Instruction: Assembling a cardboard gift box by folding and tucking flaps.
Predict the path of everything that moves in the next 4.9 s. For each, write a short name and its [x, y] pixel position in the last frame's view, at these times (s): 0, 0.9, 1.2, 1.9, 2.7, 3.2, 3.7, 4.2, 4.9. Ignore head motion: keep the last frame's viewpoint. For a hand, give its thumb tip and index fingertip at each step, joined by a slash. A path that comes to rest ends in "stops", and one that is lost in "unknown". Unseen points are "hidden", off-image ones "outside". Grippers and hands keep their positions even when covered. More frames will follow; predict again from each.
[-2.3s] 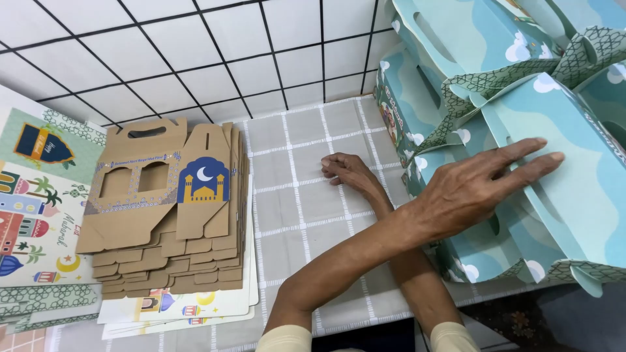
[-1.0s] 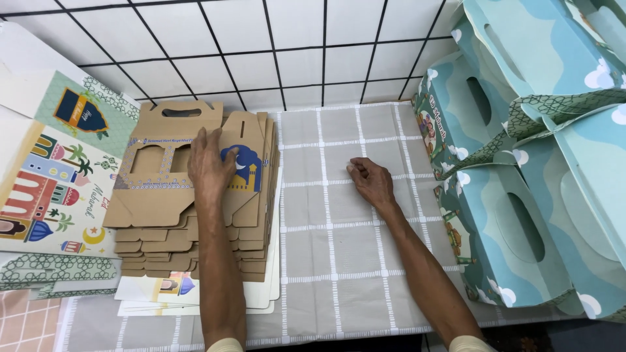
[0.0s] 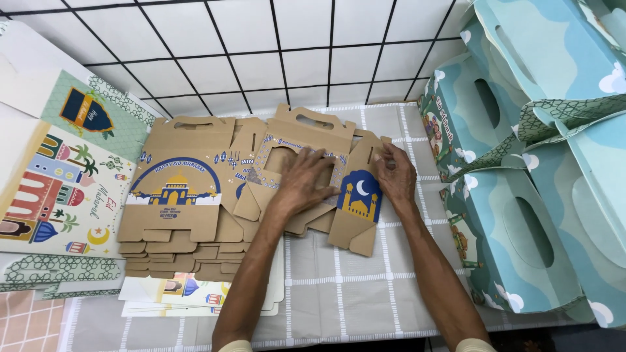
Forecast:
brown cardboard gift box with blue mosque print: [313, 176] [342, 161] [344, 162] [343, 161] [342, 161] [342, 161] [343, 159] [349, 152] [347, 134]
left hand: [337, 193]/[335, 161] [357, 205]/[356, 162] [360, 202]/[346, 170] [360, 197]/[345, 169] [338, 170]/[340, 159] [354, 196]/[343, 164] [358, 198]/[349, 165] [355, 188]/[345, 157] [318, 162]/[310, 131]
right hand: [377, 156]/[385, 144] [362, 160]/[368, 147] [359, 167]/[364, 151] [359, 168]/[360, 151] [399, 150]/[398, 142] [405, 148]/[402, 142] [419, 142]/[413, 137] [424, 141]/[407, 135] [384, 156]/[377, 147]

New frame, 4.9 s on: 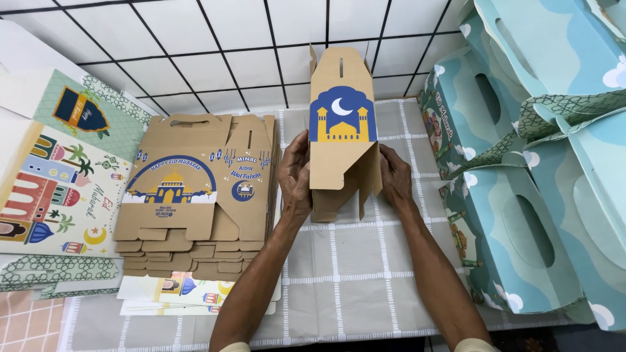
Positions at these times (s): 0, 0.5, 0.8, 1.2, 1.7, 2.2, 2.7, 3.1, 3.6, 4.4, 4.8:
brown cardboard gift box with blue mosque print: [343, 132] [336, 132] [327, 129] [326, 128] [329, 126] [329, 127] [329, 127] [328, 128] [331, 128] [339, 128] [331, 129]
left hand: [312, 162]/[305, 129] [306, 160]/[303, 131] [304, 157]/[296, 128] [301, 156]/[296, 127] [294, 153]/[297, 127] [299, 154]/[297, 123] [299, 152]/[309, 129] [299, 158]/[313, 145] [310, 167]/[313, 137] [324, 176]/[299, 120] [315, 175]/[296, 119]
right hand: [382, 154]/[375, 144] [381, 162]/[376, 138] [353, 201]/[372, 147] [342, 181]/[363, 148] [343, 178]/[362, 146] [343, 179]/[363, 148] [343, 178]/[363, 147] [344, 177]/[362, 147] [344, 176]/[362, 148] [349, 175]/[364, 149] [344, 179]/[361, 147]

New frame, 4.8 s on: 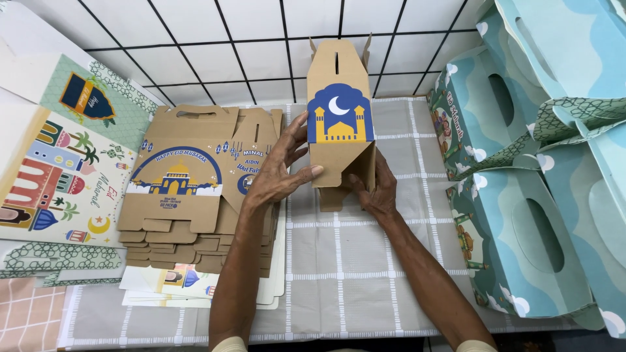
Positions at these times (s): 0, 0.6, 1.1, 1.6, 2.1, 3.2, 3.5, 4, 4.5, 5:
left hand: [324, 171]/[305, 113] [328, 178]/[311, 116] [324, 196]/[318, 119] [313, 190]/[328, 133] [325, 191]/[327, 133] [303, 183]/[324, 125] [303, 183]/[327, 133] [307, 174]/[325, 132] [325, 175]/[321, 123] [316, 197]/[323, 122]

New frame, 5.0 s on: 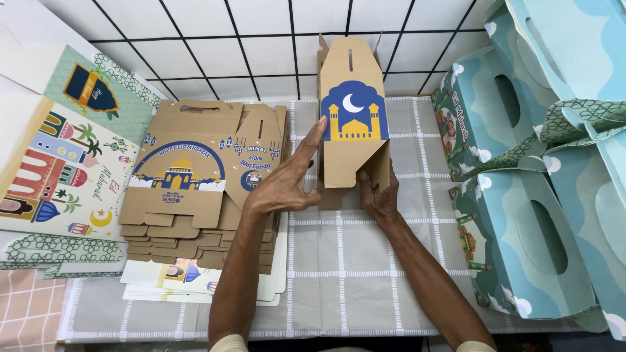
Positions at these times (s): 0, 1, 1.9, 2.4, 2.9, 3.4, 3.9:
left hand: [320, 195]/[330, 119] [319, 184]/[333, 119] [322, 149]/[329, 122] [340, 169]/[332, 123] [340, 182]/[335, 124] [356, 198]/[332, 111] [366, 200]/[343, 116]
right hand: [363, 172]/[374, 148] [356, 189]/[381, 145] [341, 179]/[383, 142] [350, 169]/[388, 141] [352, 164]/[377, 146] [359, 162]/[378, 156] [360, 162]/[378, 157]

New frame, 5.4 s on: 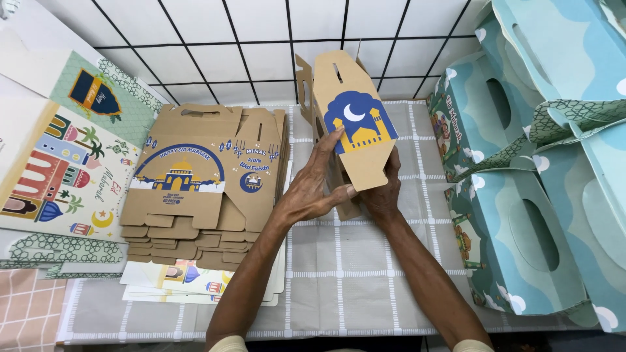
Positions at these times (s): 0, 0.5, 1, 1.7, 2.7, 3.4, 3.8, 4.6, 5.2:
brown cardboard gift box with blue mosque print: [350, 130] [350, 127] [342, 125] [317, 119] [313, 118] [314, 117] [319, 117] [355, 117] [347, 127]
left hand: [355, 193]/[343, 129] [361, 187]/[343, 127] [341, 180]/[332, 123] [304, 161]/[291, 110] [294, 158]/[286, 107] [294, 157]/[287, 106] [303, 156]/[291, 107] [323, 150]/[294, 121] [328, 164]/[292, 131]
right hand: [338, 176]/[375, 144] [346, 172]/[371, 151] [350, 172]/[366, 165] [341, 197]/[334, 172] [332, 196]/[324, 175] [330, 190]/[325, 179] [341, 171]/[343, 170] [366, 158]/[426, 141] [368, 157]/[398, 135]

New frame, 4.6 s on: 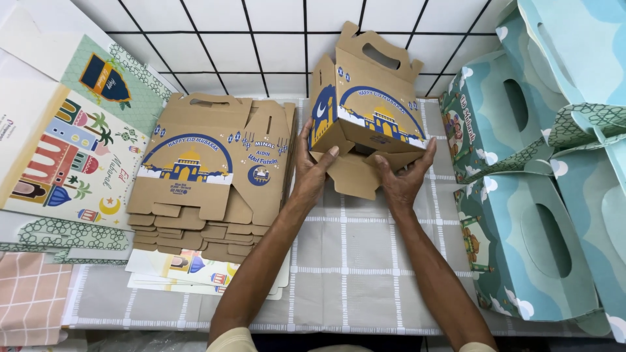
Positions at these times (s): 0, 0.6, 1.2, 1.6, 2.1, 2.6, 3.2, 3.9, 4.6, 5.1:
brown cardboard gift box with blue mosque print: [369, 115] [359, 125] [357, 124] [358, 122] [358, 121] [348, 116] [352, 115] stops
left hand: [335, 148]/[307, 117] [338, 162]/[304, 127] [374, 192]/[374, 168] [363, 193]/[369, 180] [351, 177]/[365, 165] [340, 164]/[344, 132] [335, 158]/[336, 135] [337, 157]/[337, 135] [336, 151]/[346, 126] [339, 149]/[350, 128]
right hand: [377, 158]/[440, 143] [378, 156]/[410, 135] [378, 156]/[405, 136] [380, 154]/[407, 137] [382, 152]/[401, 142] [370, 167]/[399, 135] [364, 164]/[401, 136] [366, 168]/[399, 139] [364, 159]/[398, 138] [368, 159]/[395, 153]

